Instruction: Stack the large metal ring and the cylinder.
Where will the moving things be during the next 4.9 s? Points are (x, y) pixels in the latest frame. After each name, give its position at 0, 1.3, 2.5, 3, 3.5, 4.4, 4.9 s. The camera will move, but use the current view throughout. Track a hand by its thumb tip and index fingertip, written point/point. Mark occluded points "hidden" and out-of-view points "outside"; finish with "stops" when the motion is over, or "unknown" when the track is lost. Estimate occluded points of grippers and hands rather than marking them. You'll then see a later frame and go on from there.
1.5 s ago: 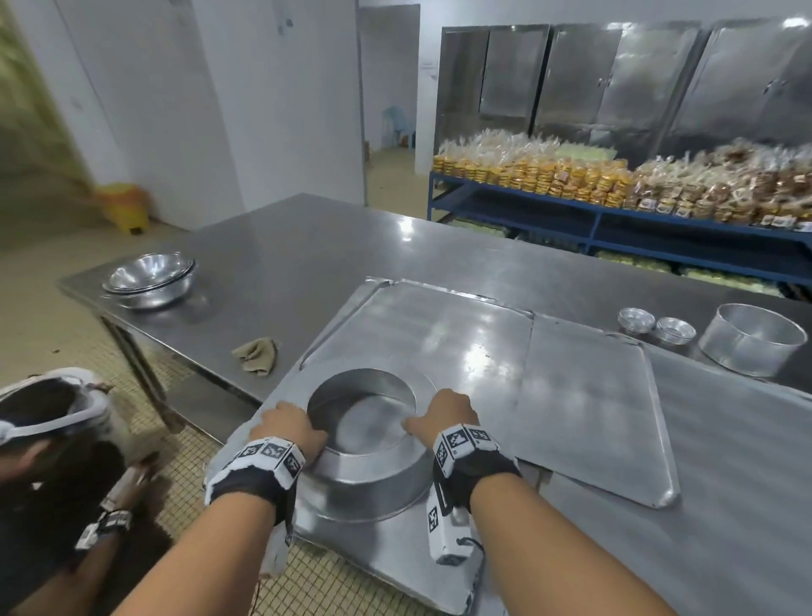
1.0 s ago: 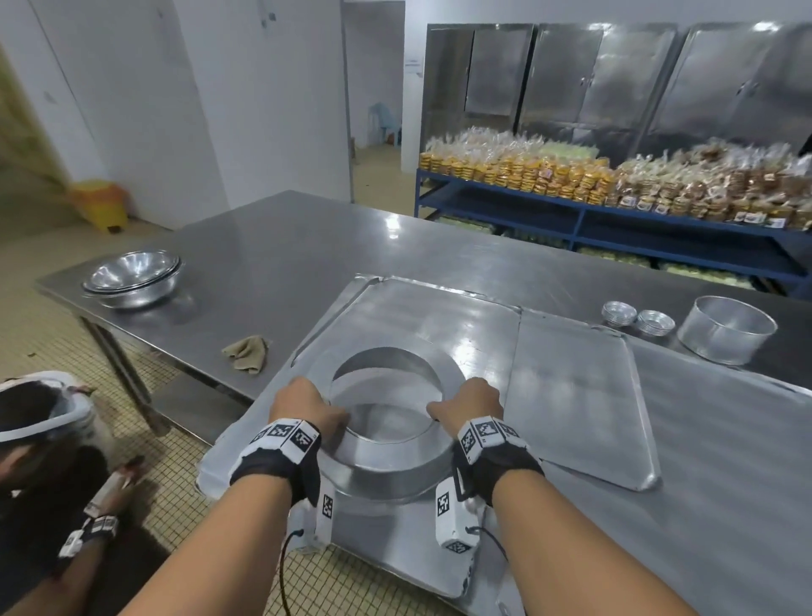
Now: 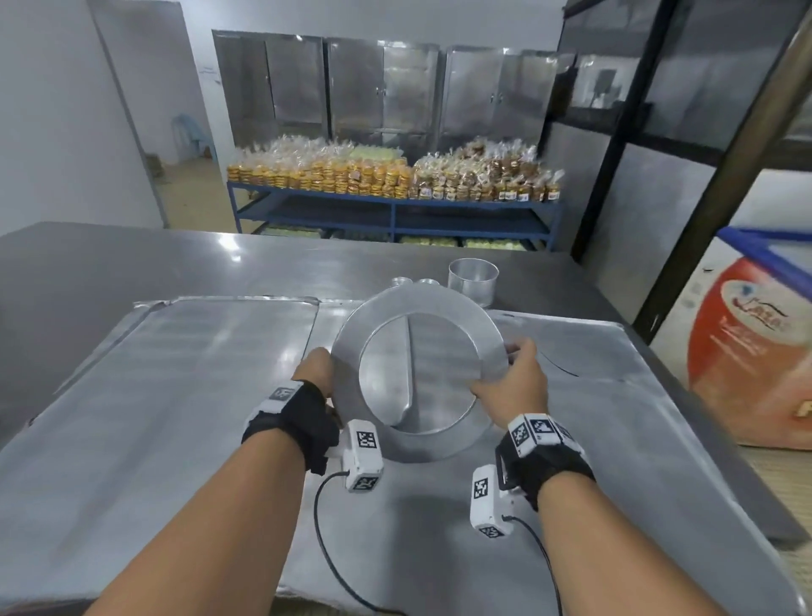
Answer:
large metal ring pan: (419, 371) (502, 456) (502, 491) (494, 497) stops
flat round metal disc: (565, 349) (565, 349) (565, 349) (565, 349) (590, 360) (582, 347) (596, 299)
left hand: (326, 355)/(337, 362) (456, 444)/(465, 411) (482, 415)/(471, 409) (557, 353)/(545, 343) (576, 351)/(558, 337) (582, 336)/(546, 312) (593, 288)/(549, 258)
right hand: (467, 385)/(502, 355) (622, 466)/(612, 450) (589, 453)/(603, 446) (629, 384)/(638, 380) (620, 360)/(638, 349) (614, 333)/(630, 325) (640, 280)/(663, 269)

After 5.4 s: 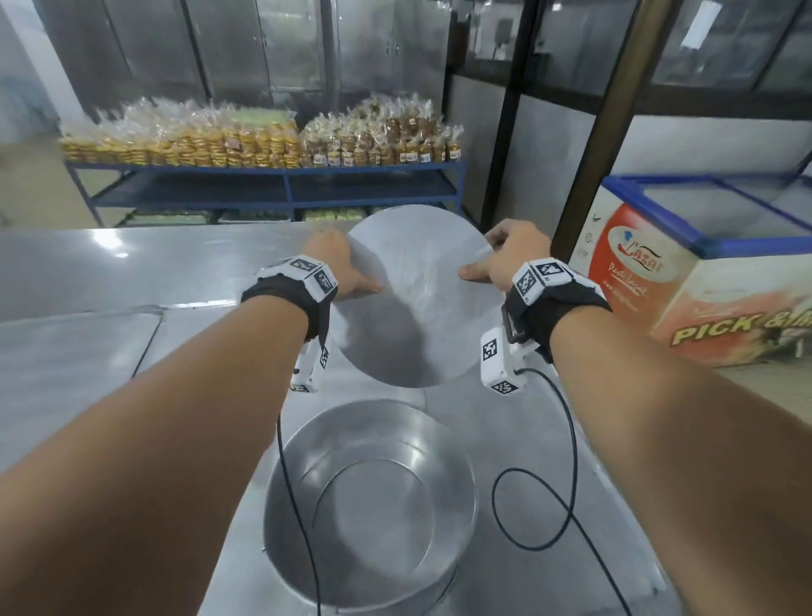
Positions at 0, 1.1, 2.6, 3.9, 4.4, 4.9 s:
large metal ring pan: (370, 505) (370, 505) (408, 328) (435, 245) (435, 253) (440, 253)
flat round metal disc: (416, 295) (378, 489) (410, 329) (442, 247) stops
left hand: (382, 280)/(337, 254) (329, 456)/(301, 443) (331, 348)/(339, 350) (415, 260)/(405, 259) (427, 264)/(413, 269) (422, 265)/(412, 265)
right hand: (459, 270)/(485, 244) (424, 456)/(455, 451) (474, 335)/(473, 336) (465, 257)/(471, 261) unknown

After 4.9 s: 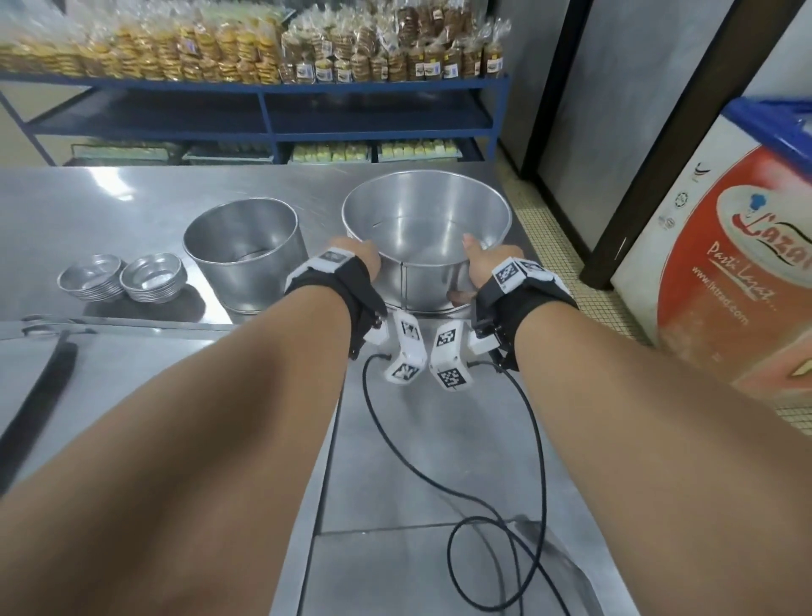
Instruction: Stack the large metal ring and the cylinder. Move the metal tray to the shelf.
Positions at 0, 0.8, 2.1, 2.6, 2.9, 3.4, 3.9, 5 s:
large metal ring pan: (426, 238) (404, 244) stops
left hand: (378, 269)/(362, 265) (49, 581)/(75, 500) unknown
right hand: (476, 237)/(481, 267) (262, 560)/(301, 501) unknown

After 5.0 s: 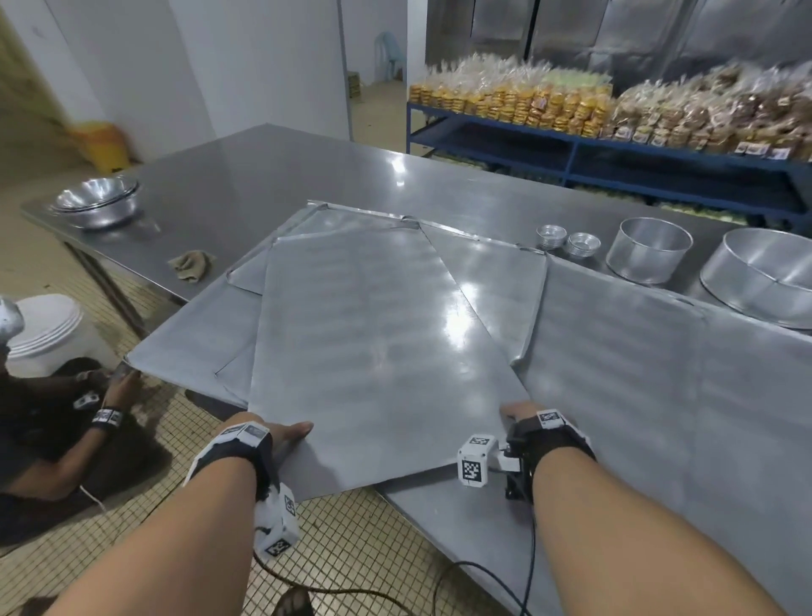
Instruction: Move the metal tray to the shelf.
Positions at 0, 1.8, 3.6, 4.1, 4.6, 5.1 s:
large flat metal tray: (368, 345) (398, 342) (393, 276) (423, 313) (414, 348) (404, 353)
left hand: (313, 427)/(262, 432) (349, 419)/(349, 403) (381, 334)/(370, 346) (368, 344)/(357, 356) (355, 383)/(344, 379) (334, 414)/(338, 391)
right hand: (511, 441)/(509, 433) (515, 389)/(535, 397) (520, 321)/(525, 325) (561, 414)/(567, 411) (521, 514)/(537, 510) (499, 506)/(508, 505)

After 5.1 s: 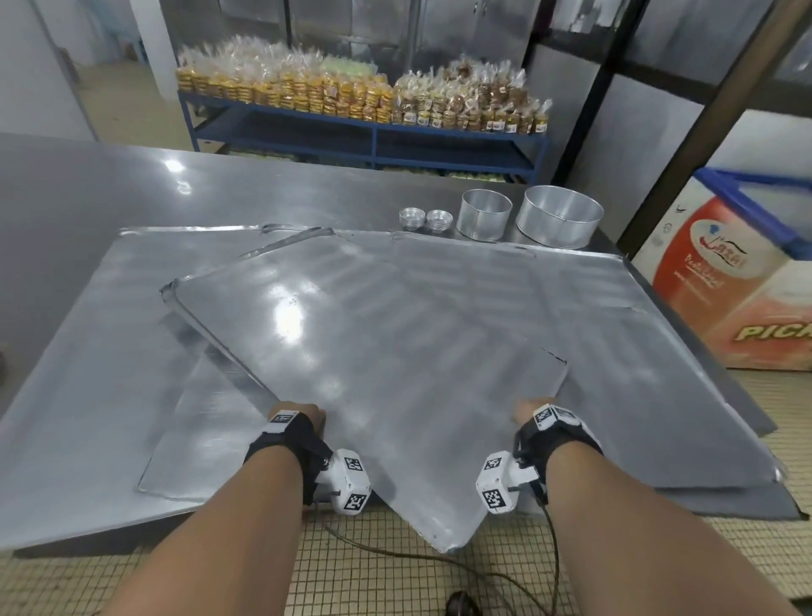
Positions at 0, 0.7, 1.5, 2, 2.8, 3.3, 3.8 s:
large flat metal tray: (374, 362) (392, 358) (401, 361) (391, 402) (467, 389) (461, 359) (457, 371)
left hand: (329, 453)/(313, 430) (340, 448)/(325, 436) (322, 431)/(304, 433) (286, 452)/(268, 440) (373, 391)/(358, 390) (357, 357)/(354, 365) (351, 374)/(345, 379)
right hand: (512, 448)/(518, 444) (456, 328)/(478, 313) (466, 330)/(489, 328) (479, 394)/(513, 391) (553, 426)/(577, 445) (532, 387)/(571, 409) (527, 397)/(574, 413)

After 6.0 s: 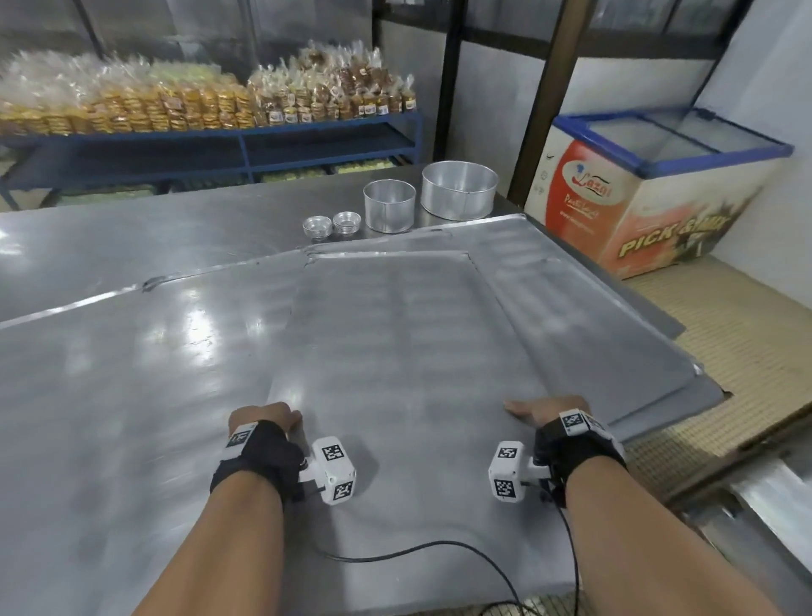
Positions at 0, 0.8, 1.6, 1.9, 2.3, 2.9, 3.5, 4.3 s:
large flat metal tray: (406, 400) (581, 535) outside outside outside outside outside outside
left hand: (297, 424)/(286, 424) (436, 451)/(431, 452) (531, 567)/(511, 551) (583, 599)/(557, 569) outside/(645, 573) (789, 600)/(733, 561) outside/(773, 497) outside
right hand: (502, 410)/(532, 424) outside outside outside outside outside outside outside

